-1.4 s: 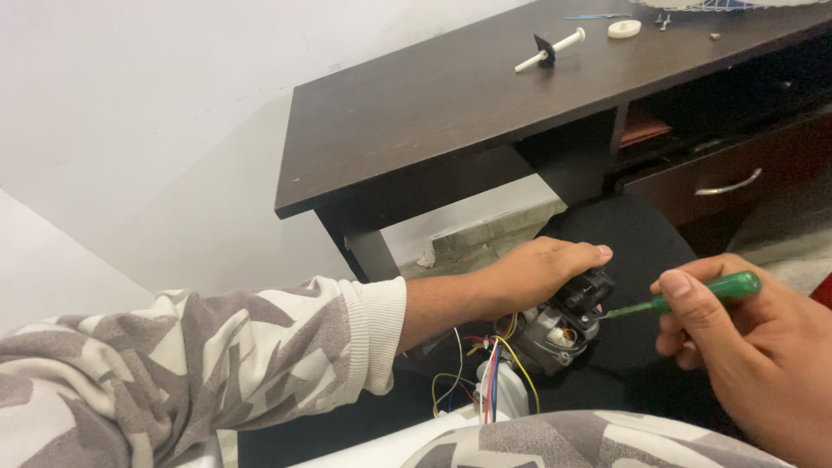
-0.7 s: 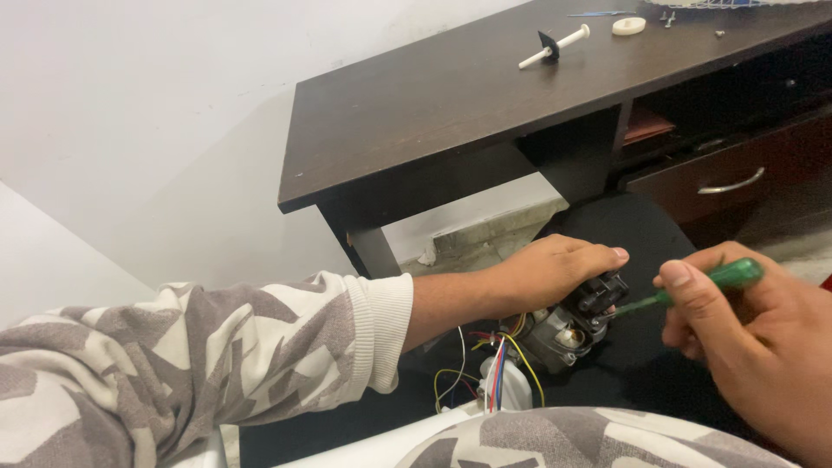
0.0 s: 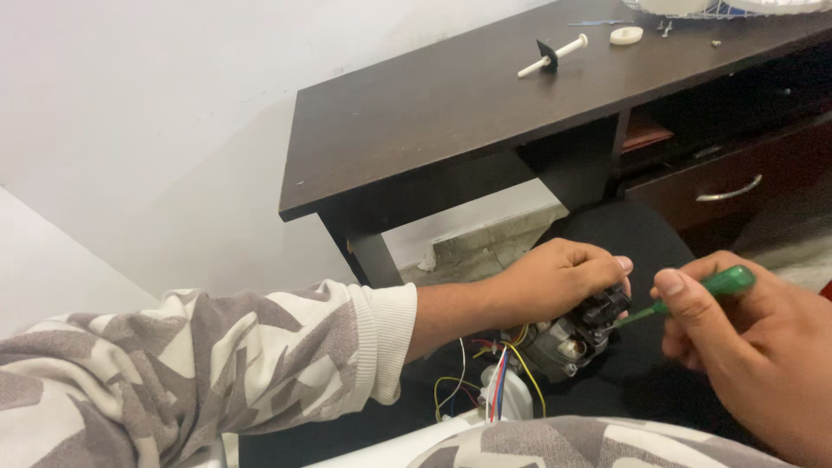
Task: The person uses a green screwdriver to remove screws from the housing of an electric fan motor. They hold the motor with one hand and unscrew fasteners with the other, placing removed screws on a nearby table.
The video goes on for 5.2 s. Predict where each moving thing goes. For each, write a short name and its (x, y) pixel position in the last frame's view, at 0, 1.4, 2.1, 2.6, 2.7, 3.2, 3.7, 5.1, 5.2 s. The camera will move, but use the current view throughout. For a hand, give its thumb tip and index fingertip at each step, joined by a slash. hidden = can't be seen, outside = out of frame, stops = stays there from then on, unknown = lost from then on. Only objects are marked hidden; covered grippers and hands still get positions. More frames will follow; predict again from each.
green screwdriver: (676, 302) (672, 289) (667, 305) (648, 342) (646, 342) (630, 340) (628, 339) (628, 354) (627, 347)
electric fan motor with wires: (572, 335) (563, 333) (567, 324) (555, 340) (553, 338) (542, 336) (542, 337) (537, 331) (536, 331)
left hand: (628, 265)/(624, 303) (623, 269)/(613, 289) (597, 272)/(590, 300) (618, 316)/(566, 328) (609, 310)/(572, 316) (584, 297)/(565, 311) (578, 294)/(565, 308) (581, 280)/(559, 294) (584, 287)/(555, 295)
right hand: (671, 281)/(673, 305) (643, 287)/(691, 300) (663, 295)/(681, 318) (633, 345)/(648, 368) (637, 349)/(651, 372) (604, 354)/(614, 365) (632, 368)/(615, 345) (628, 337)/(604, 362) (623, 338)/(610, 363)

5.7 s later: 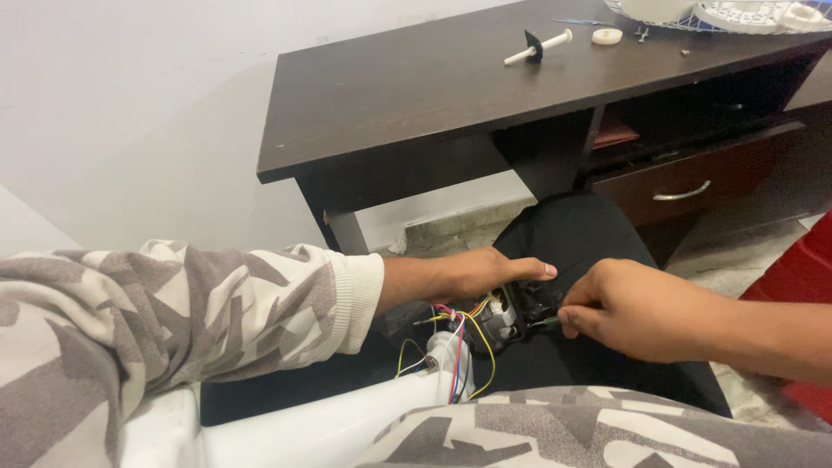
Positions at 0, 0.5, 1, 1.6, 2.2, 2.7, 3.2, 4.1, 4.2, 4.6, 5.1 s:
green screwdriver: (582, 316) (583, 315) (605, 317) (601, 308) (590, 311) (598, 320) (592, 327) (583, 317) (589, 315) (593, 312) (593, 307)
left hand: (549, 275)/(529, 281) (548, 270)/(533, 284) (557, 257)/(533, 278) (552, 271)/(531, 284) (550, 273)/(526, 278) (550, 273)/(529, 282) (553, 279)/(532, 290) (545, 279)/(527, 289) (547, 277)/(528, 287) (541, 270)/(520, 282) (528, 264)/(498, 286)
right hand: (568, 321)/(573, 338) (569, 332)/(589, 342) (591, 320)/(603, 338) (586, 323)/(588, 317) (588, 314)/(607, 331) (594, 304)/(599, 338) (592, 313)/(585, 345) (574, 338)/(560, 320) (567, 336)/(553, 314) (574, 326)/(588, 327) (583, 315)/(602, 323)

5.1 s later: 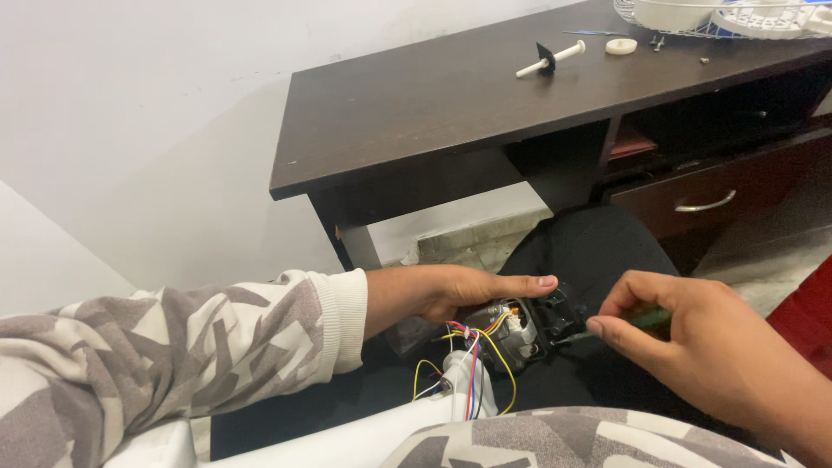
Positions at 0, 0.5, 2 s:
left hand: (546, 280)/(515, 300) (569, 311)/(577, 304) (541, 289)/(535, 308)
right hand: (605, 334)/(626, 343) (600, 334)/(613, 336) (588, 326)/(600, 331)

